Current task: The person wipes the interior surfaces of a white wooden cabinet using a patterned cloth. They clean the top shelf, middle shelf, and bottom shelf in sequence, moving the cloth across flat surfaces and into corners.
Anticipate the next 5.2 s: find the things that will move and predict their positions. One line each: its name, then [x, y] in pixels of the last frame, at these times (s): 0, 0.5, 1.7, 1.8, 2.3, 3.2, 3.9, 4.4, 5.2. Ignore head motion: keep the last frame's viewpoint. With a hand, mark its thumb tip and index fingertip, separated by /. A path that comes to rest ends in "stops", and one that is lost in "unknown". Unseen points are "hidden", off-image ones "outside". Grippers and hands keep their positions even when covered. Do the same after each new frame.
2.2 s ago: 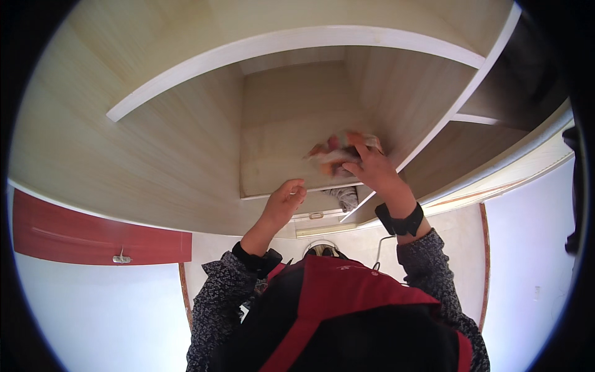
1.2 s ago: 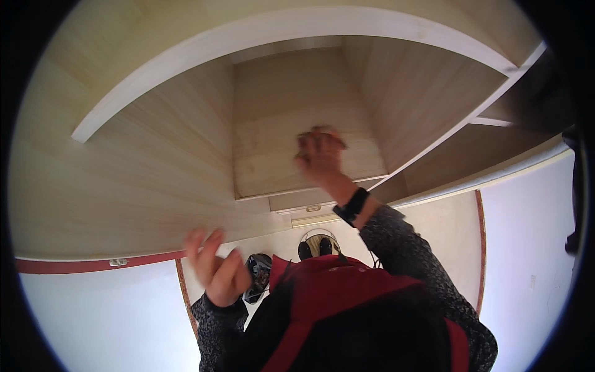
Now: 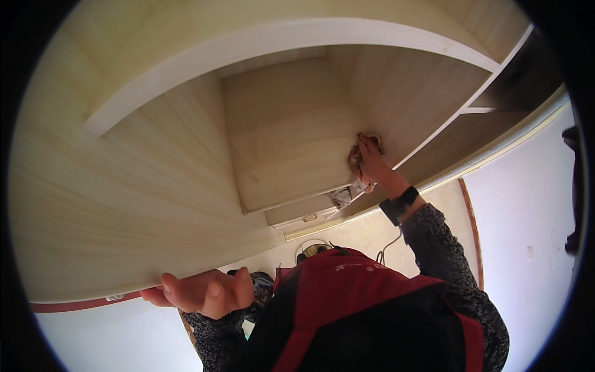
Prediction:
orange patterned cloth: [363, 158] [250, 176] [256, 180] [272, 174] [322, 150] [306, 140] hidden hidden hidden
left hand: [244, 256]/[242, 271] [230, 258]/[218, 266] [232, 271]/[229, 268] [227, 271]/[219, 267] [221, 273]/[226, 269] [223, 286]/[224, 278] [223, 295]/[241, 285] [237, 292]/[235, 293] [227, 277]/[228, 269]
right hand: [362, 159]/[359, 138] [255, 192]/[247, 181] [257, 182]/[245, 173] [276, 169]/[265, 168] [335, 135]/[336, 114] [318, 174]/[309, 147] [342, 128]/[347, 113] [304, 123]/[304, 111] [242, 116]/[242, 111]

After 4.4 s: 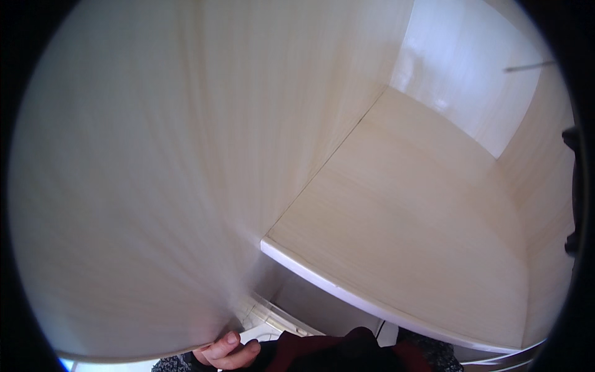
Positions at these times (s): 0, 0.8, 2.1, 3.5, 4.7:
orange patterned cloth: hidden hidden [371, 209] [322, 216] hidden
left hand: [246, 338]/[247, 338] [251, 325]/[259, 323] [263, 250]/[274, 248] [252, 257]/[262, 256] [256, 265]/[260, 266]
right hand: [374, 267]/[381, 257] [340, 221]/[344, 217] [398, 205]/[396, 197] [329, 225]/[325, 223] [375, 215]/[374, 212]

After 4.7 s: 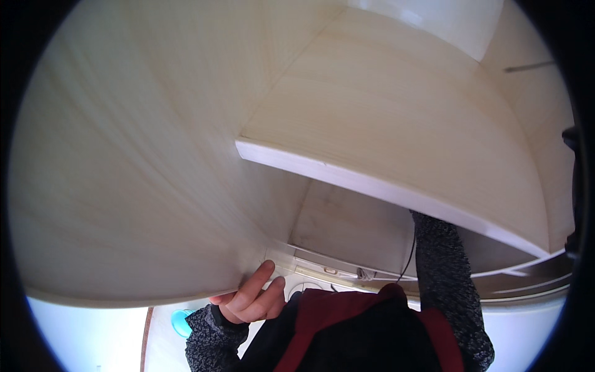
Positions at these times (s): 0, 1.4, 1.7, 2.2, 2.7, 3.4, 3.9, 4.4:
orange patterned cloth: hidden [350, 239] [355, 236] [325, 242] [321, 220] [347, 208] [398, 175] [313, 213]
left hand: [274, 285]/[279, 287] [262, 276]/[272, 276] [263, 273]/[274, 271] [263, 275]/[276, 274] [261, 280]/[274, 278] [260, 289]/[271, 293] stops
right hand: [389, 163]/[387, 159] [387, 201]/[379, 187] [390, 181]/[386, 172] [380, 201]/[378, 188] [332, 214]/[338, 200] [361, 189]/[369, 178] [391, 187]/[387, 185] [320, 228]/[310, 220]

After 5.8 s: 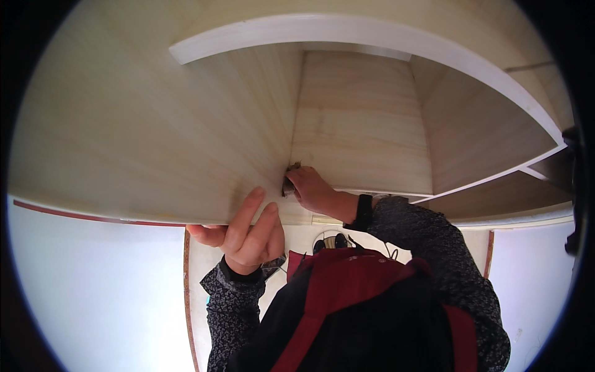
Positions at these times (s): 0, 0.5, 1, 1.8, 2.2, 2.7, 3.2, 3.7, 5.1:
orange patterned cloth: [291, 177] [377, 189] [413, 194] [421, 179] [410, 164] [338, 162] [308, 138] [301, 141] [420, 188]
left hand: [260, 212]/[272, 210] [252, 214]/[262, 206] [256, 223]/[266, 217] [251, 221]/[260, 216] [254, 228]/[262, 224] [255, 222]/[265, 214] [260, 225]/[273, 222] [262, 225]/[276, 220] [253, 218]/[263, 214]
right hand: [294, 191]/[290, 184] [375, 203]/[375, 198] [408, 202]/[408, 198] [415, 191]/[418, 183] [412, 150]/[411, 146] [342, 176]/[336, 169] [309, 157]/[305, 146] [306, 161]/[303, 157] [417, 200]/[417, 196]

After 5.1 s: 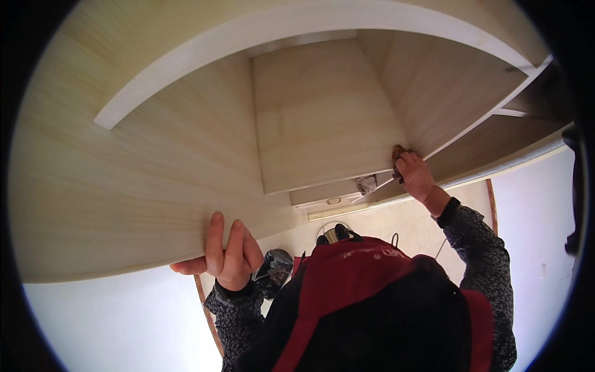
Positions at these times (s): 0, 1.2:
orange patterned cloth: [400, 159] [365, 94]
right hand: [399, 172]/[399, 168] [365, 102]/[367, 95]

